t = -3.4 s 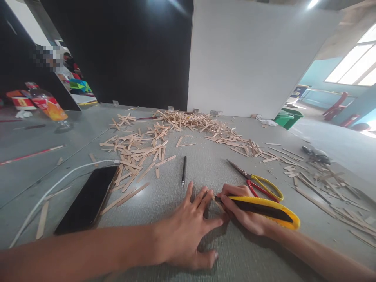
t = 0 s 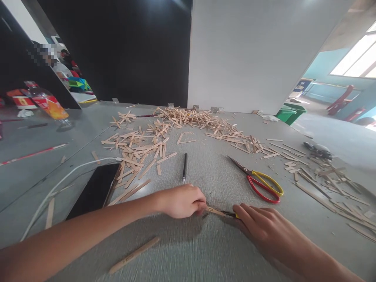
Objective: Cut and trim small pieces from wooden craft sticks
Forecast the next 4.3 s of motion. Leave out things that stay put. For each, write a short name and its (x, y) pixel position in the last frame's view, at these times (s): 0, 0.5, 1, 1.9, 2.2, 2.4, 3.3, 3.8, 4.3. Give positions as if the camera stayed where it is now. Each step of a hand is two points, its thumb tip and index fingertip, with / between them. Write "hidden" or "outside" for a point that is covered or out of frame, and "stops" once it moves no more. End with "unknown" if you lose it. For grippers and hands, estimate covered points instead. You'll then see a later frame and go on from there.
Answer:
yellow and black utility knife: (238, 216) (234, 217) (233, 217) (240, 219) (233, 215) (237, 212) (227, 207) (224, 207) (255, 219)
right hand: (244, 219)/(233, 214) (244, 220)/(232, 214) (255, 224)/(235, 214) (256, 227)/(233, 212) (253, 223)/(235, 218) (251, 223)/(238, 221) (238, 209)/(234, 214) (237, 207)/(235, 213) (242, 210)/(236, 213)

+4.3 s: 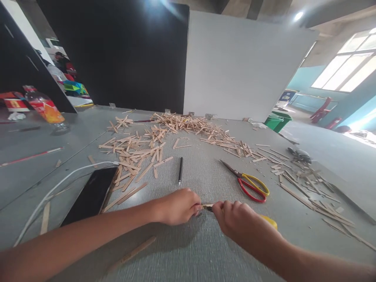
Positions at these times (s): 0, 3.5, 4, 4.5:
yellow and black utility knife: (244, 216) (287, 228) (305, 215) (295, 178)
marked wooden craft stick: (205, 205) (212, 218) (216, 211) (206, 186)
left hand: (198, 207)/(192, 218) (234, 213)/(216, 204) (235, 202)/(221, 196) (215, 175)/(216, 166)
right hand: (232, 209)/(227, 212) (266, 237)/(272, 239) (265, 229)/(273, 225) (267, 184)/(276, 196)

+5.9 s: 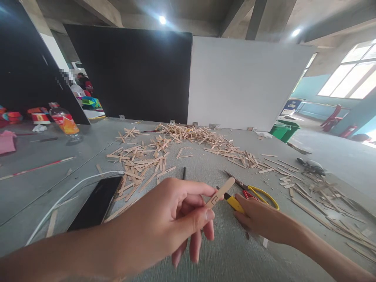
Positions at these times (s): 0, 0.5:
marked wooden craft stick: (216, 198) (203, 170)
left hand: (218, 212)/(215, 231) (204, 178)/(205, 185)

